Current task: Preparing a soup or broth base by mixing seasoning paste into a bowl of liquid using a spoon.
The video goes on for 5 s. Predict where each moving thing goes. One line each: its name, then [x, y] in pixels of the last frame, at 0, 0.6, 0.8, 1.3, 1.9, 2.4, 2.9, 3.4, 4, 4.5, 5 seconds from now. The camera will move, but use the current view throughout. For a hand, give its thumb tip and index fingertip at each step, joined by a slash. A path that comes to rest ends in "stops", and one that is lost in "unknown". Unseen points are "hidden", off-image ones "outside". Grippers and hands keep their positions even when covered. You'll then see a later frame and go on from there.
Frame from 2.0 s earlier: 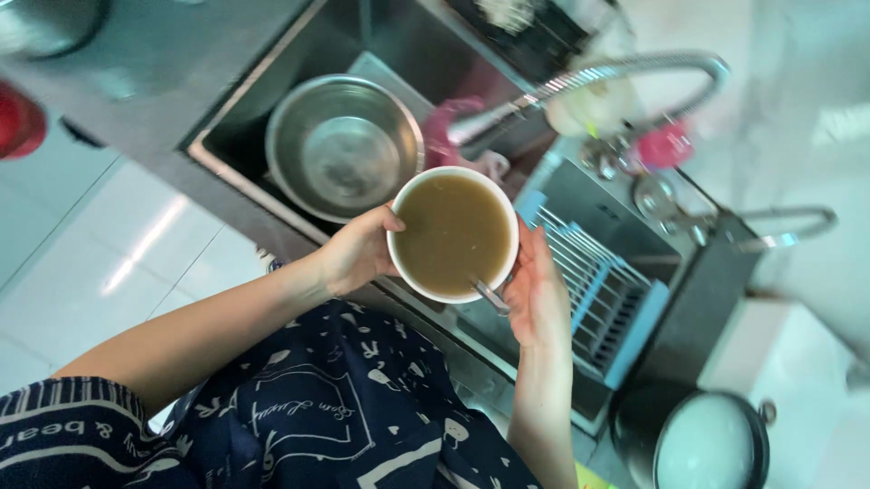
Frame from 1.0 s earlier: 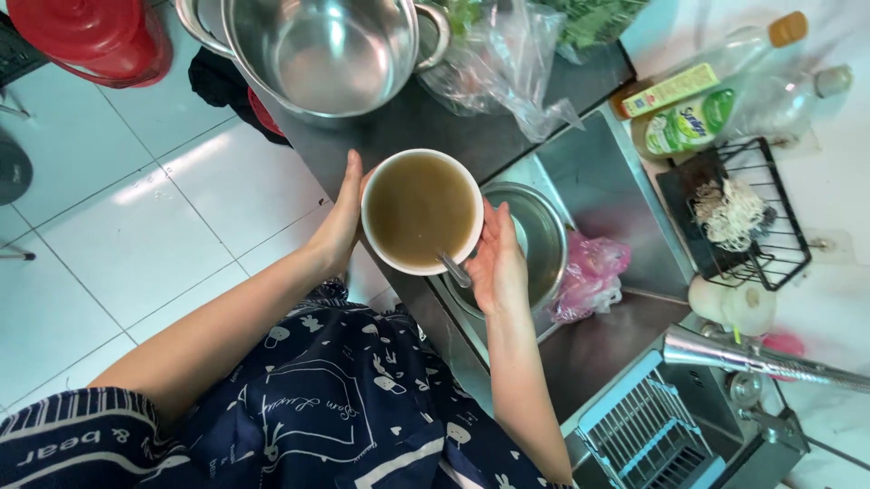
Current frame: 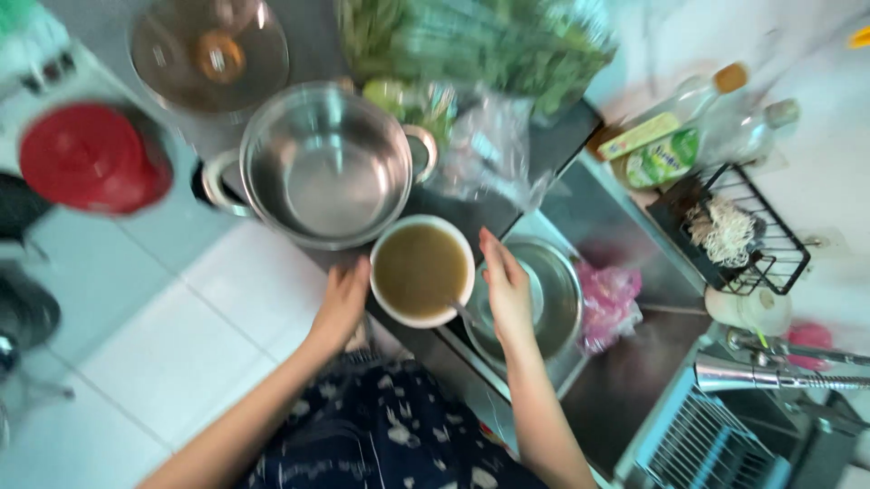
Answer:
left hand: [368, 274]/[367, 271] outside outside outside outside outside outside outside outside outside outside
right hand: [494, 244]/[481, 233] [450, 21]/[446, 3] outside outside outside outside outside outside outside outside outside

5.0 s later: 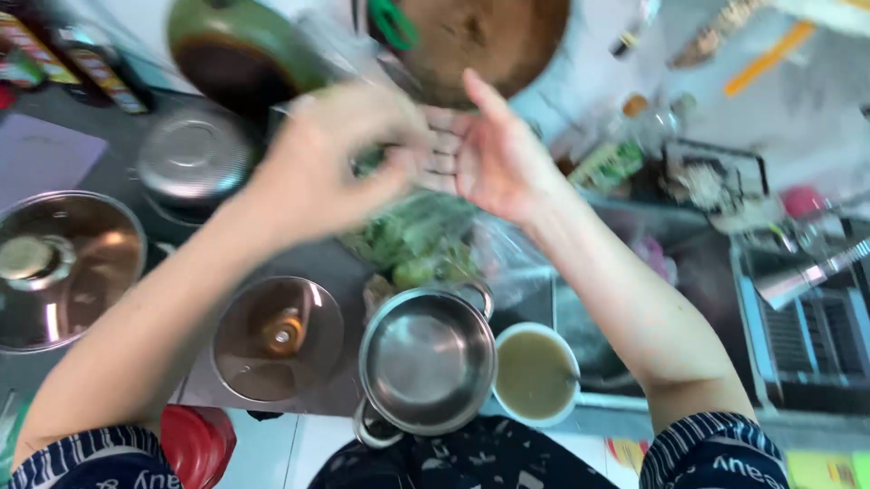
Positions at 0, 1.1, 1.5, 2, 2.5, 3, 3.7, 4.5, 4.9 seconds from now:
wire-handled mesh strainer: [340, 57] [595, 319] [589, 323] [604, 342] [619, 345] [596, 335] [556, 315] [525, 255] [535, 258]
chrome faucet handle: hidden [705, 267] [682, 256] [733, 257] [733, 257] [733, 257] [733, 257] [733, 257] hidden
left hand: [402, 131]/[405, 117] [571, 380]/[566, 382] [573, 381]/[563, 388] [578, 387]/[567, 398] [591, 385]/[575, 399] [571, 380]/[553, 383] [549, 388]/[520, 378] [585, 392]/[554, 359] [578, 425]/[544, 391]
right hand: [464, 78]/[412, 109] [707, 306]/[696, 295] [658, 254]/[687, 229] [599, 325]/[582, 315] [598, 325]/[584, 318] [621, 314]/[611, 308] [741, 240]/[730, 237] [527, 307]/[521, 310] [551, 317]/[547, 325]

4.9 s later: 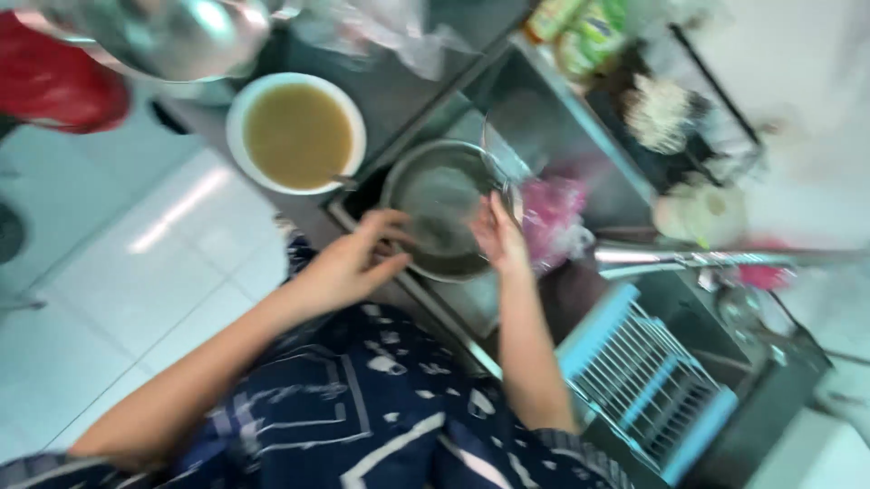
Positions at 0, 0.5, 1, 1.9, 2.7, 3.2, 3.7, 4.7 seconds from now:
white bowl of broth: [296, 133] [296, 133] [296, 133] [296, 133] [310, 165] [308, 165] [306, 166] [300, 166]
metal spoon: [344, 181] [344, 181] [344, 181] [397, 179] [390, 157] [413, 194] [394, 178] [413, 188]
wire-handled mesh strainer: [523, 129] [367, 57] [219, 104] [209, 64] stops
left hand: [402, 265]/[400, 218] [367, 256]/[361, 201] [259, 183]/[258, 158] [270, 231]/[274, 221] [321, 206]/[304, 167] [317, 205]/[303, 168] stops
right hand: [493, 202]/[484, 207] [388, 214]/[419, 146] [355, 245]/[338, 198] [417, 176]/[410, 171] [414, 168]/[408, 160] [428, 180]/[416, 187] [437, 174]/[423, 172] [421, 176]/[418, 183]

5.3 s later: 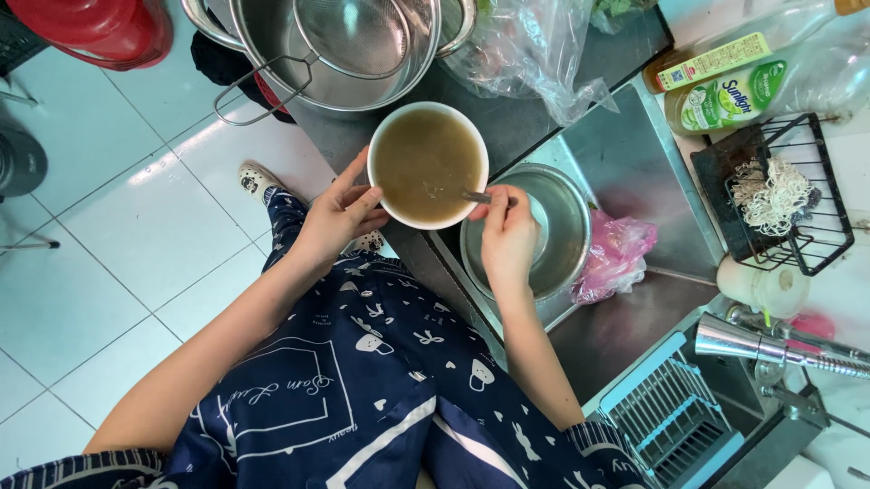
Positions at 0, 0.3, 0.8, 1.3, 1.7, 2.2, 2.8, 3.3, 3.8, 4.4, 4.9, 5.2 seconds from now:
metal spoon: [477, 197] [477, 176] [478, 193] [468, 189] [480, 170] [477, 195] [470, 201] [463, 190] [464, 165] [474, 203] [463, 187] [465, 166]
right hand: [497, 189]/[490, 191] [492, 172]/[486, 172] [499, 184]/[492, 188] [486, 179]/[478, 181] [499, 169]/[494, 168] [494, 185]/[487, 189] [488, 192]/[482, 194] [480, 183]/[476, 182] [492, 197]/[493, 180] [495, 198]/[480, 198] [510, 198]/[491, 194] [497, 192]/[494, 175]

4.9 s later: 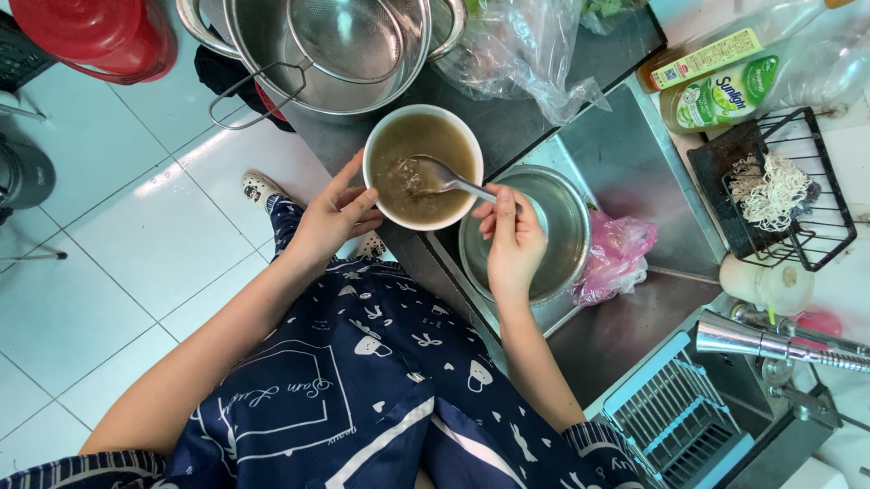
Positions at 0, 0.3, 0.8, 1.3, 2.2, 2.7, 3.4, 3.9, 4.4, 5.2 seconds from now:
metal spoon: [459, 183] [460, 161] [471, 199] [470, 176] [468, 201] [468, 157] [466, 174] [482, 172] [474, 176] [459, 173]
left hand: [371, 194]/[361, 152] [372, 193]/[363, 151] [374, 193]/[363, 152] [373, 192]/[364, 150] [373, 191]/[363, 149] [374, 193]/[366, 152] [375, 190]/[366, 148] [372, 190]/[364, 148] [404, 199]/[400, 142] [439, 216]/[446, 165]
right hand: [506, 193]/[488, 190] [492, 187]/[489, 170] [490, 193]/[475, 192] [520, 190]/[505, 183] [488, 198]/[472, 196] [504, 191]/[502, 171] [506, 205]/[497, 191] [537, 207]/[526, 191] [526, 199]/[512, 186] [514, 185]/[497, 179]

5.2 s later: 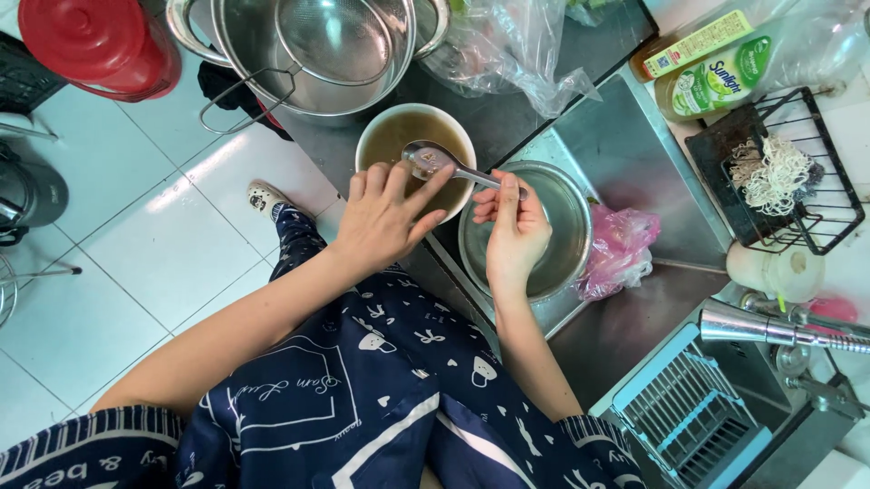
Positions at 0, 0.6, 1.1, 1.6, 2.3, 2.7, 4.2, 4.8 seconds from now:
metal spoon: [457, 170] [466, 170] [466, 168] [467, 169] [463, 159] [459, 158] [466, 166] [480, 166]
left hand: [438, 213]/[443, 162] [435, 208]/[444, 167] [441, 206]/[439, 162] [447, 199]/[425, 151] [458, 202]/[442, 160] [455, 183]/[453, 178] [412, 199]/[462, 167] [388, 180]/[425, 156]
right hand: [512, 180]/[495, 174] [495, 186]/[486, 177] [507, 182]/[494, 175] [504, 181]/[492, 172] [490, 179]/[486, 168] [480, 183]/[477, 172] [512, 184]/[501, 175] [527, 180]/[514, 172]

